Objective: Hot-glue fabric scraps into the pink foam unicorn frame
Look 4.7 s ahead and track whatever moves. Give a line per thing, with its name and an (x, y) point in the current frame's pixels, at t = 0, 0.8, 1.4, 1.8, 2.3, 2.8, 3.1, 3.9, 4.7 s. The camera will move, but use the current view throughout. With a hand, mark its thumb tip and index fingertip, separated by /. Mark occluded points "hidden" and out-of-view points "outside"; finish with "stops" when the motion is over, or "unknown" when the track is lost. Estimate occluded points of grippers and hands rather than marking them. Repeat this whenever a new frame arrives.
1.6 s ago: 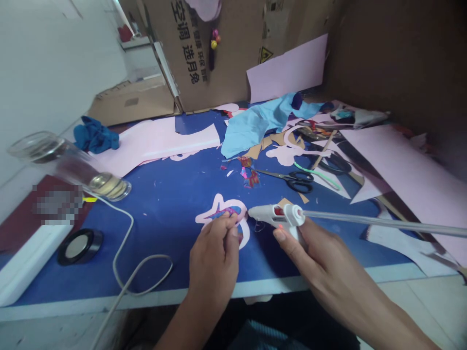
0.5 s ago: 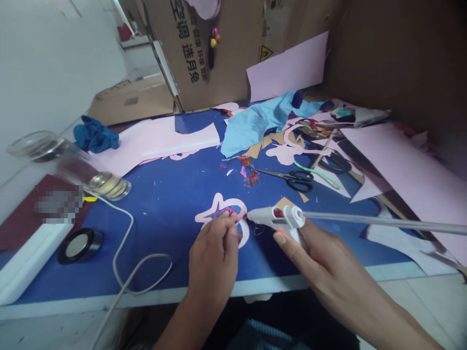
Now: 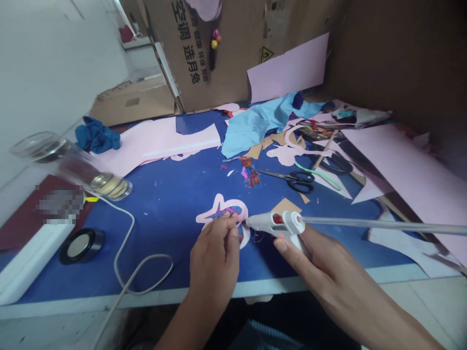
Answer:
white hot glue gun: (282, 224) (285, 227) (286, 228) (287, 229) (298, 203) (267, 189) (269, 185) (267, 182) (308, 201)
left hand: (230, 229)/(239, 221) (230, 230)/(239, 220) (231, 230)/(239, 221) (231, 231)/(239, 221) (241, 235)/(248, 233) (240, 236)/(251, 236) (241, 236)/(252, 235) (241, 239)/(251, 237) (229, 246)/(238, 241)
right hand: (276, 239)/(284, 253) (281, 242)/(284, 258) (282, 244)/(288, 261) (284, 245)/(287, 261) (281, 215)/(277, 221) (251, 201)/(253, 206) (254, 196)/(261, 206) (252, 194)/(255, 200) (290, 209)/(279, 210)

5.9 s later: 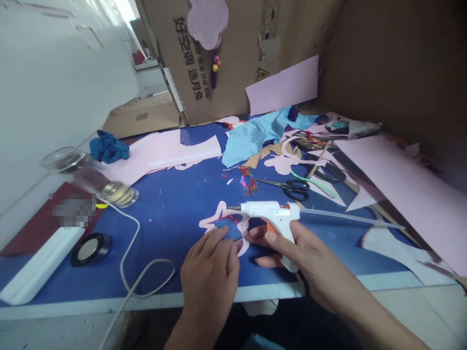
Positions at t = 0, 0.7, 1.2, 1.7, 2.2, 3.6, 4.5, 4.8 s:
white hot glue gun: (276, 215) (276, 215) (276, 215) (277, 216) (286, 212) (274, 209) (287, 202) (278, 197)
left hand: (228, 243)/(235, 245) (223, 242)/(231, 245) (223, 242)/(229, 243) stops
right hand: (264, 226)/(257, 230) (263, 227)/(258, 230) (263, 228)/(256, 230) (263, 227)/(257, 229) (268, 223)/(263, 225) (260, 220)/(255, 222) (272, 215)/(266, 219) (260, 208)/(258, 212)

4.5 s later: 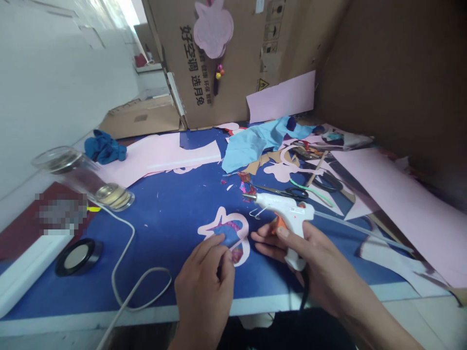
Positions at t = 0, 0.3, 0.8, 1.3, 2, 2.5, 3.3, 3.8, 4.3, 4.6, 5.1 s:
white hot glue gun: (290, 211) (281, 206) (282, 209) (294, 218) (290, 219) (288, 218) (291, 223) (297, 231) (298, 231) (300, 231) (310, 232)
pink foam unicorn frame with fabric scraps: (228, 236) (228, 236) (228, 236) (229, 236) (227, 235) (220, 232) (217, 237) (220, 238) (222, 239) (234, 244) (240, 243)
left hand: (220, 252)/(229, 253) (220, 252)/(230, 253) (222, 253)/(232, 255) (230, 255)/(237, 254) (235, 255)/(239, 250) (233, 247)/(239, 257) (184, 256)/(191, 244) (208, 267)/(217, 251) (191, 267)/(212, 251) (213, 277)/(227, 261) (231, 276)/(240, 260)
right hand: (276, 224)/(268, 228) (263, 217)/(260, 220) (268, 220)/(262, 222) (278, 231)/(270, 230) (275, 230)/(268, 229) (272, 231)/(267, 233) (271, 238)/(268, 241) (278, 248)/(275, 252) (281, 250)/(274, 248) (283, 250)/(277, 251) (293, 250)/(287, 252)

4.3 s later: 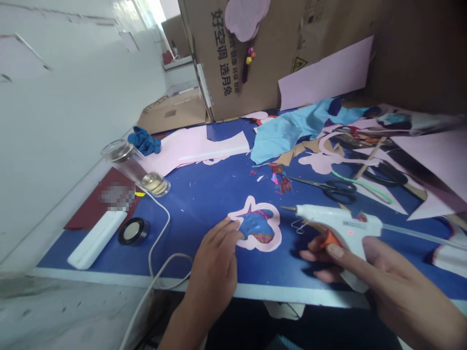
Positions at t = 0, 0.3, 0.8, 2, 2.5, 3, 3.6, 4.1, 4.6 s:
white hot glue gun: (344, 224) (346, 225) (360, 226) (338, 214) (325, 196) (300, 176) (288, 174) (286, 176) (283, 174)
pink foam unicorn frame with fabric scraps: (256, 226) (269, 231) (276, 231) (268, 227) (265, 215) (248, 196) stops
left hand: (226, 248)/(245, 236) (247, 259)/(260, 247) (264, 261)/(274, 248) (269, 260)/(276, 244) (267, 242)/(271, 229) (254, 217)/(257, 207) stops
right hand: (322, 242)/(311, 240) (325, 242)/(314, 243) (338, 244)/(327, 245) (319, 226)/(307, 224) (304, 208)/(299, 210) (285, 190)/(287, 191) (274, 189)/(275, 188) (275, 190)/(274, 188) (271, 188)/(271, 186)

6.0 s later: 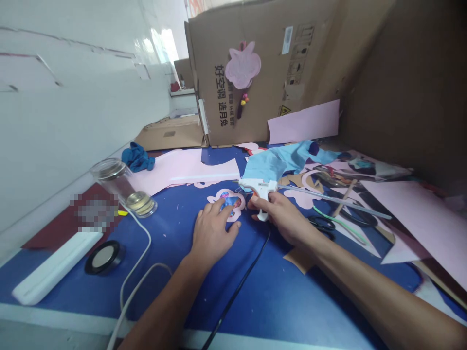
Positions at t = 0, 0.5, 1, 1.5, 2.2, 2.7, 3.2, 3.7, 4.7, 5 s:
white hot glue gun: (263, 189) (256, 186) (260, 186) (255, 181) (278, 156) (264, 177) (263, 181) (263, 183) (256, 184) (255, 183)
pink foam unicorn frame with fabric scraps: (228, 203) (225, 202) (224, 196) (222, 195) (219, 201) (219, 201) (219, 201) (223, 196) stops
left hand: (235, 222)/(235, 209) (235, 219)/(233, 204) (230, 214)/(230, 202) (230, 216)/(234, 201) (228, 336)/(237, 287) (239, 234)/(246, 225) (199, 172)/(202, 161) (223, 202)/(229, 196) (228, 210)/(233, 204) (229, 208)/(233, 204)
right hand: (250, 197)/(250, 201) (244, 194)/(246, 197) (249, 186)/(248, 199) (248, 186)/(243, 194) (267, 167)/(259, 171) (257, 178)/(255, 191) unknown

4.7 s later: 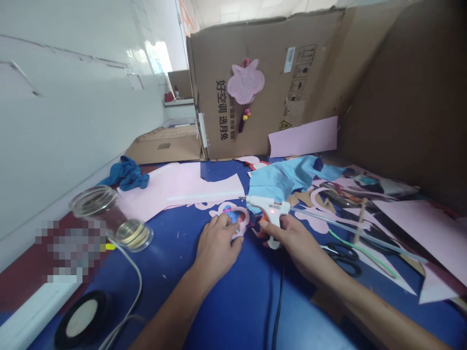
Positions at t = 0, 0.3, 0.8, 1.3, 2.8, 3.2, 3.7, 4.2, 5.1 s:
white hot glue gun: (271, 209) (271, 208) (263, 204) (261, 205) (277, 207) (281, 206) (279, 210) (283, 213) (280, 218)
pink foam unicorn frame with fabric scraps: (231, 218) (232, 217) (232, 217) (232, 218) (233, 219) (234, 219) (234, 221) (233, 236) (233, 235)
left hand: (238, 236)/(242, 229) (238, 234)/(242, 228) (240, 236)/(241, 228) (239, 236)/(240, 228) (237, 234)/(242, 228) (238, 234)/(242, 225) (223, 229)/(233, 215) (225, 232)/(239, 221) (229, 233)/(241, 228)
right hand: (258, 219)/(261, 226) (257, 218)/(260, 222) (251, 215)/(253, 218) (249, 217)/(251, 220) (263, 219)/(266, 224) (267, 215)/(268, 222) (266, 218)/(265, 224) (271, 221)/(269, 226) (267, 228)/(268, 234)

